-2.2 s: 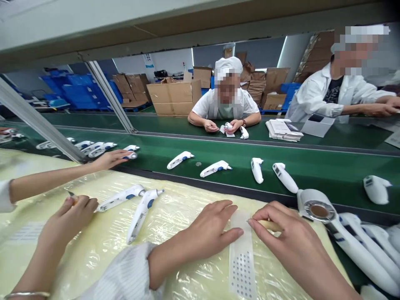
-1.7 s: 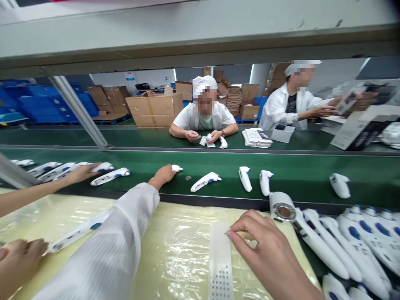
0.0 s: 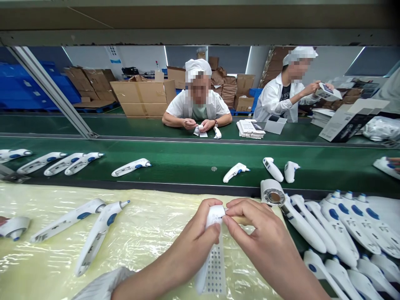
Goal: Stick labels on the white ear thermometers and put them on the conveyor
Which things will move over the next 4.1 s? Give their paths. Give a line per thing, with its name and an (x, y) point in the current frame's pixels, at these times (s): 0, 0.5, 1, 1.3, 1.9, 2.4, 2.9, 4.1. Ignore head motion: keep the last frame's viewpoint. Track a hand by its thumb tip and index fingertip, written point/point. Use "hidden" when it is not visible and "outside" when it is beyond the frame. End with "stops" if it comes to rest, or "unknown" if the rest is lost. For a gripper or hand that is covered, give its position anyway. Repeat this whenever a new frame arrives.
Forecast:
wooden-handled pick tool: (241, 220) (241, 221) (254, 217) (258, 219) (238, 235) (236, 246) (233, 247) (245, 210)
white ear thermometer: (211, 232) (212, 231) (206, 232) (200, 176) (289, 175) stops
white ear thermometer: (83, 163) (83, 163) (83, 163) (83, 163) (83, 163) (83, 163) (83, 163) (205, 198)
left hand: (217, 223)/(221, 209) (219, 217)/(219, 209) (214, 214)/(219, 207) (208, 165)/(208, 163) (216, 248)/(221, 229) (217, 267)/(222, 236) (221, 270)/(223, 236) (201, 208)/(209, 183)
right hand: (230, 215)/(226, 221) (231, 215)/(227, 222) (243, 216)/(241, 219) (245, 217)/(246, 217) (231, 231)/(229, 238) (230, 242)/(228, 252) (229, 246)/(230, 253) (231, 205)/(231, 211)

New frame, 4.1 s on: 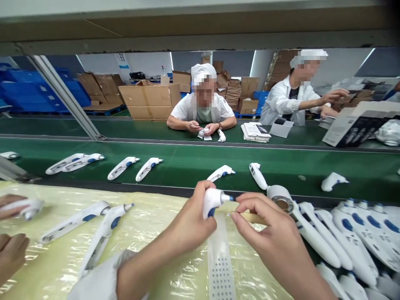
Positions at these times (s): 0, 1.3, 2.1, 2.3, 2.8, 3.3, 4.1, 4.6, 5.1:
wooden-handled pick tool: (251, 217) (248, 221) (252, 239) (256, 238) (246, 260) (243, 260) hidden hidden hidden
white ear thermometer: (211, 206) (220, 220) (200, 169) (230, 182) stops
white ear thermometer: (64, 163) (64, 163) (64, 163) (64, 163) (64, 163) (64, 163) (64, 163) (64, 163) (158, 156)
left hand: (205, 213)/(214, 187) (225, 215)/(231, 208) (213, 168)/(212, 163) (217, 197)/(221, 199) (220, 273)/(226, 241) (221, 274)/(229, 245) (161, 222)/(161, 205) (137, 179)/(133, 170) (168, 160)/(166, 149)
right hand: (237, 212)/(236, 218) (236, 215)/(234, 221) (239, 238)/(241, 237) (244, 233)/(244, 238) (240, 255)/(237, 264) (238, 258)/(236, 264) unknown

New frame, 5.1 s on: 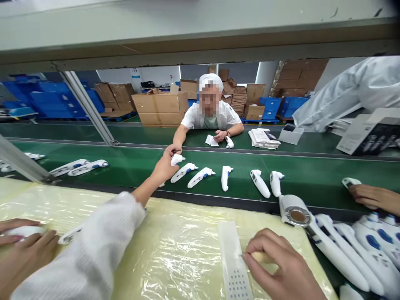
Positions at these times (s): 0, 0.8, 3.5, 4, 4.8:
wooden-handled pick tool: hidden (265, 237) hidden (261, 265) (254, 271)
white ear thermometer: (174, 163) (236, 242) (220, 184) stops
white ear thermometer: (119, 239) (119, 239) (127, 230) (219, 255) (220, 258)
left hand: (179, 166)/(177, 155) (237, 238)/(239, 218) (136, 224)/(133, 217) (239, 248)/(231, 232) (238, 247)/(235, 227)

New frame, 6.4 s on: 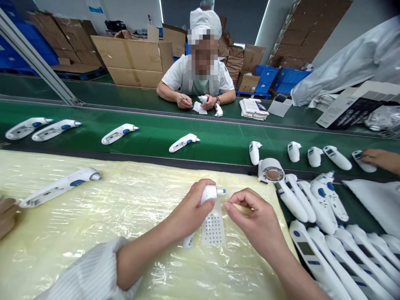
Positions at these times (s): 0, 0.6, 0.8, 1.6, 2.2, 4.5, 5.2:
wooden-handled pick tool: (242, 209) (240, 208) (239, 209) (240, 210) (238, 210) (246, 201) (228, 214)
white ear thermometer: (202, 208) (215, 216) (215, 218) (215, 217) (215, 214) (255, 149) (255, 149)
white ear thermometer: (28, 127) (28, 127) (28, 127) (28, 127) (28, 127) (105, 126) (206, 202)
left hand: (214, 199)/(215, 186) (222, 203)/(219, 189) (221, 202)/(219, 189) (218, 202)/(219, 189) (217, 198)/(219, 189) (136, 124)/(132, 120) (213, 192)/(212, 179)
right hand: (227, 202)/(230, 209) (226, 199)/(227, 204) (225, 200)/(227, 205) (224, 202)/(227, 207) (224, 201)/(226, 206) (235, 200)/(234, 202) (224, 209)/(220, 215)

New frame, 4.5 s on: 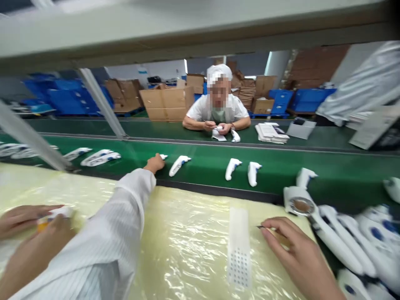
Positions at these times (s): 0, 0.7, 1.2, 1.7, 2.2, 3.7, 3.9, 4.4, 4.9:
wooden-handled pick tool: (276, 234) (258, 248) (259, 249) (258, 248) (271, 231) (262, 233) (281, 226) (276, 231) (265, 259)
white ear thermometer: (159, 160) (235, 228) (232, 229) (232, 229) (234, 234) (235, 235) (218, 213) (201, 168) (266, 174)
left hand: (171, 153)/(168, 149) (239, 220)/(237, 205) (241, 221)/(238, 206) (242, 222)/(238, 207) (239, 231)/(241, 213) (240, 228)/(244, 222) (222, 194)/(226, 190) (207, 157)/(205, 153) (248, 284)/(253, 246)
right hand: (264, 232)/(263, 234) (253, 242)/(249, 249) (252, 242)/(250, 250) (250, 244)/(249, 249) (256, 225)/(256, 230) (250, 225)/(251, 231) (262, 223)/(265, 223) (260, 228)/(262, 229) (260, 252)/(257, 262)

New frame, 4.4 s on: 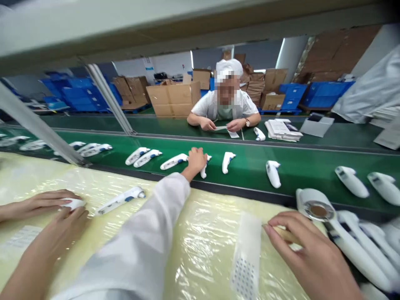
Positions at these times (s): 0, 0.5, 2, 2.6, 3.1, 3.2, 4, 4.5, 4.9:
wooden-handled pick tool: (285, 235) (271, 263) (277, 256) (272, 234) (271, 234) (270, 234) (270, 235) (272, 235) (275, 242)
white ear thermometer: (204, 165) (276, 174) stops
white ear thermometer: (121, 200) (121, 200) (132, 200) (240, 238) (240, 237) (241, 237) (241, 238) (237, 235) hidden
left hand: (211, 154)/(208, 149) (252, 287)/(258, 248) (149, 190)/(150, 181) (253, 230)/(249, 215) (244, 227)/(246, 214) (245, 226)/(246, 214) (248, 223)/(248, 217) (242, 225)/(247, 220) unknown
right hand: (267, 231)/(269, 231) (265, 256)/(262, 265) (255, 259)/(262, 257) (260, 226)/(258, 232) (257, 226)/(255, 231) (257, 226)/(255, 231) (257, 227)/(255, 233) (261, 226)/(259, 233) (265, 233)/(262, 240)

